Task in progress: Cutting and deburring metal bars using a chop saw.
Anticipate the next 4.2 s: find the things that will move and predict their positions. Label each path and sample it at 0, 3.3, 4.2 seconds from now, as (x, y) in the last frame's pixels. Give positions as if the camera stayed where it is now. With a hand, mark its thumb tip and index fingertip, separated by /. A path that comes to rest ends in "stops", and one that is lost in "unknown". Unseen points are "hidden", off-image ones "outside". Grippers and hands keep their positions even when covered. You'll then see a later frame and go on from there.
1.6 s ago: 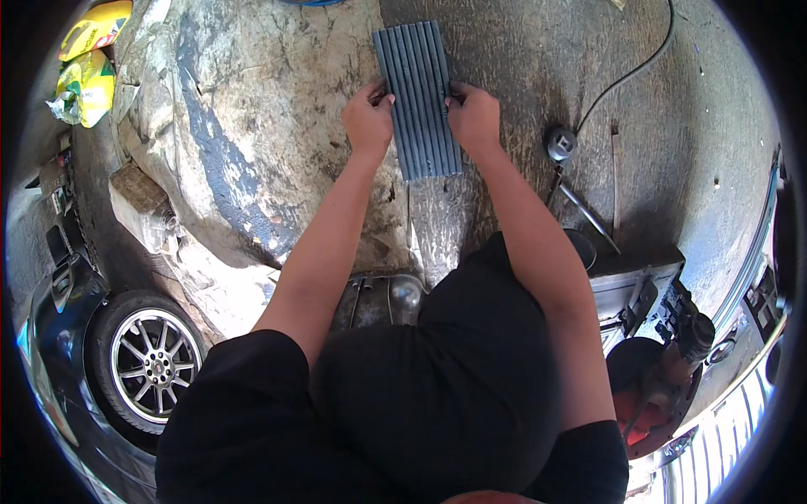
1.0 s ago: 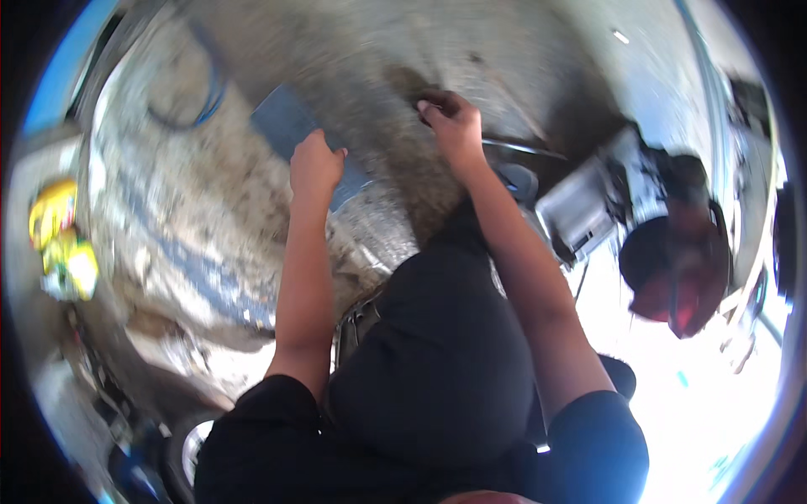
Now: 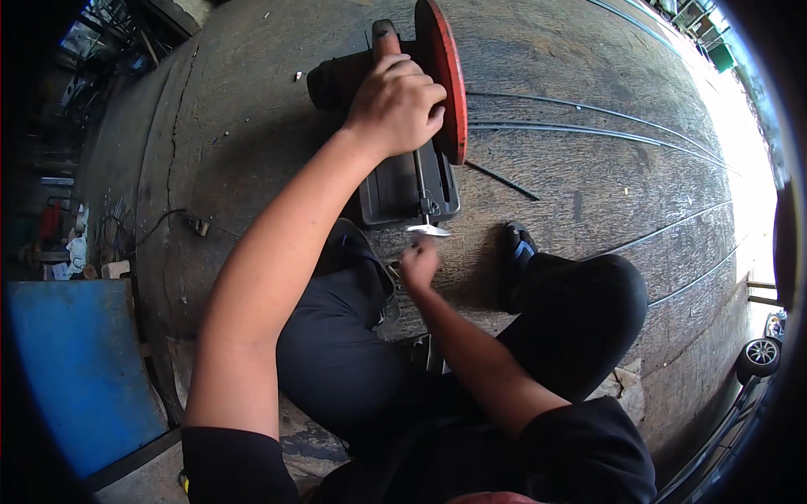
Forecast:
red chop saw: (410, 82) (429, 57) (422, 59)
left hand: (436, 109)/(435, 100) outside (341, 202)/(338, 196)
right hand: (410, 249)/(413, 241) (471, 138)/(470, 140) (398, 192)/(398, 193)

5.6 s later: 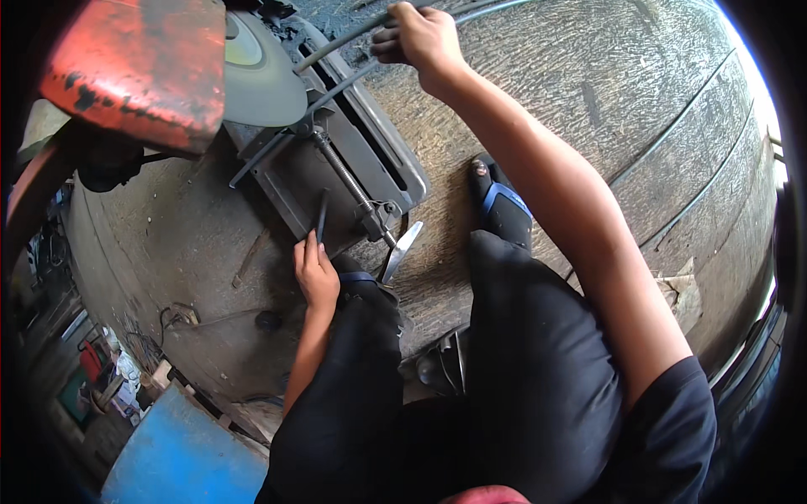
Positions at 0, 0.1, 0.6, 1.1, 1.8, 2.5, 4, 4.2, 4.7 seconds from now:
short metal bar: (322, 219) (321, 221) (322, 223) (323, 225) (324, 221) (325, 220) (325, 224) (324, 221) (271, 134)
medium-length metal bar: (385, 18) (371, 14) (370, 13) (374, 13) (378, 12) (379, 15) (383, 16) (399, 31) (457, 94)
right hand: (400, 3)/(390, 21) outside/(376, 16) outside/(378, 12) outside/(380, 18) outside/(381, 20) (392, 3)/(384, 21) (389, 5)/(384, 21) (411, 21)/(406, 34) (406, 94)/(404, 95)

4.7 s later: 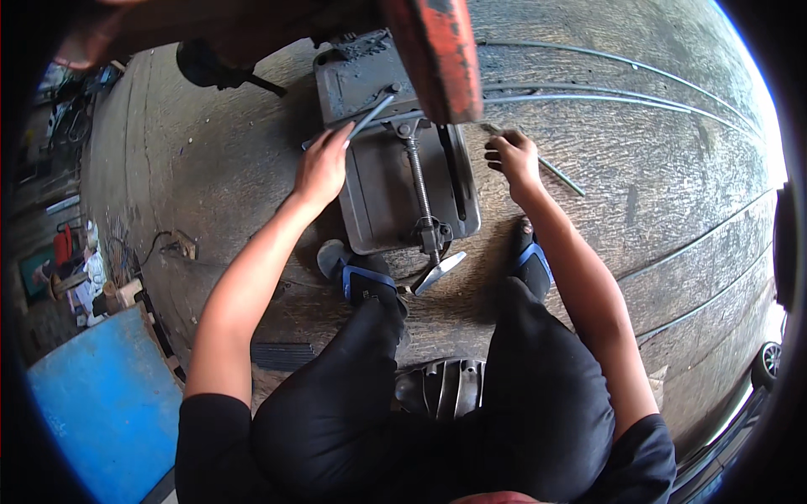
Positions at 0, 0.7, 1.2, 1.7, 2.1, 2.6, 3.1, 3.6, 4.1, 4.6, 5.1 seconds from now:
short metal bar: (367, 118) (324, 172) (341, 160) (349, 147) (342, 142) (345, 140) stops
long metal rod: (549, 97) (462, 108) (459, 108) (477, 104) (474, 105) (456, 108) stops
left hand: (344, 141)/(351, 124) (367, 150)/(371, 135) (320, 159)/(333, 157) (330, 151)/(335, 152) (325, 143)/(329, 145) (325, 143)/(330, 146) (327, 139)/(332, 143) stops
right hand: (493, 139)/(490, 139) (445, 117)/(446, 109) (553, 92)/(546, 91) (537, 99)/(538, 96) (534, 98)/(535, 99) (527, 94)/(530, 97) (531, 95)/(534, 98) stops

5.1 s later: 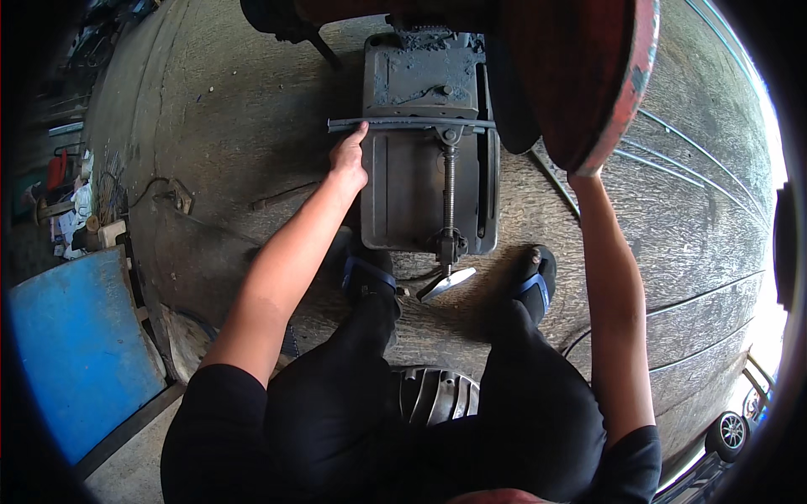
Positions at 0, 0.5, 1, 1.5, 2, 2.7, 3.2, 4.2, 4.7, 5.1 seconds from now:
red chop saw: (555, 63) (555, 63) (555, 63) (529, 21) (497, 107) (509, 105) (510, 110) (502, 119) stops
long metal rod: (488, 123) (490, 125) (487, 124) (624, 173) stops

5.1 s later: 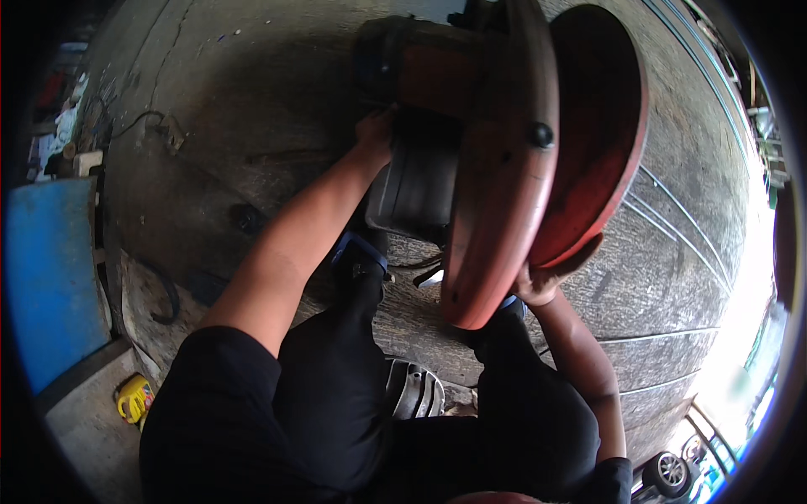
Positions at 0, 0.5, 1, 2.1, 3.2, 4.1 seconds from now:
red chop saw: (517, 132) (541, 149) (565, 146) (550, 142) (541, 138) (526, 129)
left hand: (392, 105)/(397, 106) (335, 103)/(338, 107) (313, 61)/(315, 66) (387, 105)/(385, 110) (388, 114)/(389, 110) (395, 115)/(396, 110)
right hand: (512, 252)/(521, 239) (491, 255)/(566, 225) (481, 246)/(551, 216) (667, 109)/(628, 89) (643, 136)/(614, 103) (650, 133)/(618, 107)

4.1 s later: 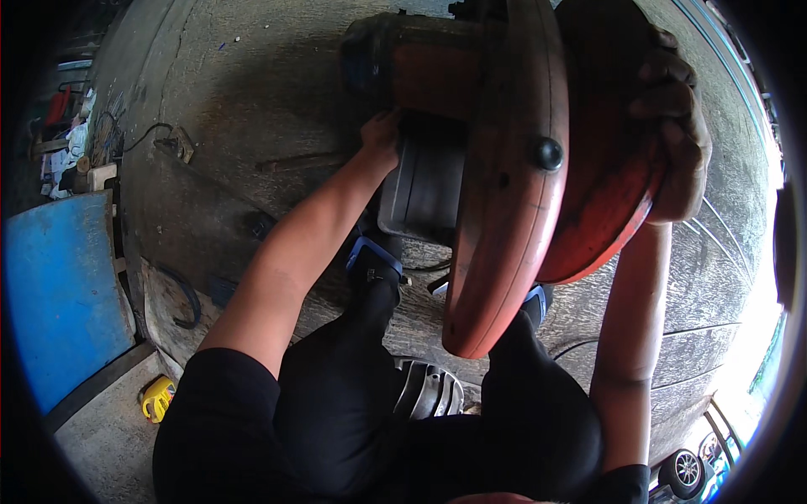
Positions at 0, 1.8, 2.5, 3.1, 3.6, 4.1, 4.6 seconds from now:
red chop saw: (536, 132) (540, 176) (555, 143) stops
vise screw with metal handle: (439, 287) (461, 342) (453, 295) (452, 295) (453, 289) stops
left hand: (403, 113)/(405, 108) (479, 275)/(475, 270) (443, 269)/(457, 272) (432, 247)/(445, 253) (444, 250)/(453, 253) (436, 246)/(450, 249) (426, 241)/(447, 247)
right hand: (675, 136)/(639, 104) (623, 150)/(679, 85) (667, 79)/(682, 7) (652, 73)/(686, 17) stops

